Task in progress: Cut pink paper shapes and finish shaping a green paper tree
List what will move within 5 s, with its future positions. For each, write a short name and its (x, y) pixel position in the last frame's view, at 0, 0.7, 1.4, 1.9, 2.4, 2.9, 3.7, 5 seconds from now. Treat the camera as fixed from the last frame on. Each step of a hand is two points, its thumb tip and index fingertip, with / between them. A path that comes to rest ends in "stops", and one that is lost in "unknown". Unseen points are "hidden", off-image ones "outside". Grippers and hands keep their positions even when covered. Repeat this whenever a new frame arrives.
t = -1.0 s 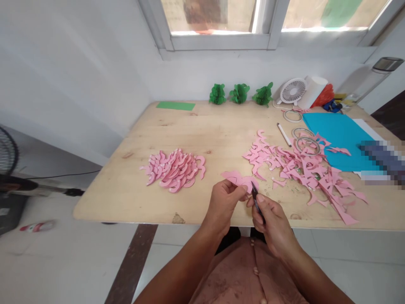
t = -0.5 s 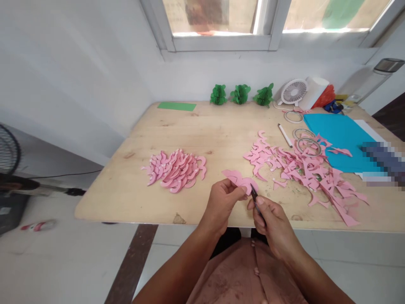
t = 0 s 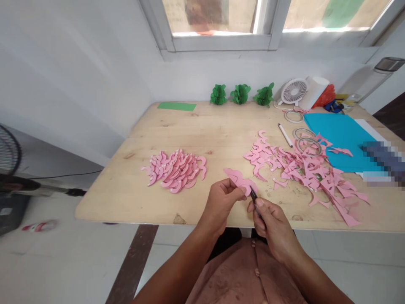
pink paper piece: (242, 182) (242, 181) (243, 182) (243, 182) (244, 184) (244, 184) (244, 187) (245, 191)
left hand: (249, 188)/(247, 191) (247, 189)/(241, 196) (246, 189)/(239, 196) (247, 190)/(240, 196) (246, 191)/(241, 195) (247, 193)/(240, 196) (243, 197)/(236, 197) (244, 201)/(236, 198)
right hand: (256, 200)/(250, 213) (255, 202)/(250, 215) (255, 203)/(249, 217) (255, 203)/(250, 216) (254, 203)/(248, 216) (253, 203)/(248, 217) (252, 205)/(247, 220) (252, 207)/(247, 222)

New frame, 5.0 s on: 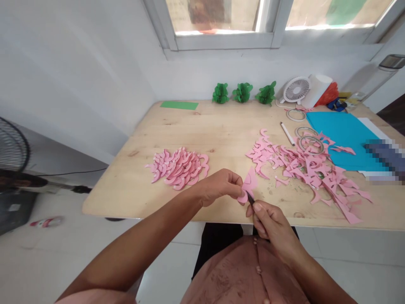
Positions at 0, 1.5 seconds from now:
pink paper piece: (247, 187) (253, 181)
left hand: (246, 197)/(238, 194) (251, 188)/(248, 191)

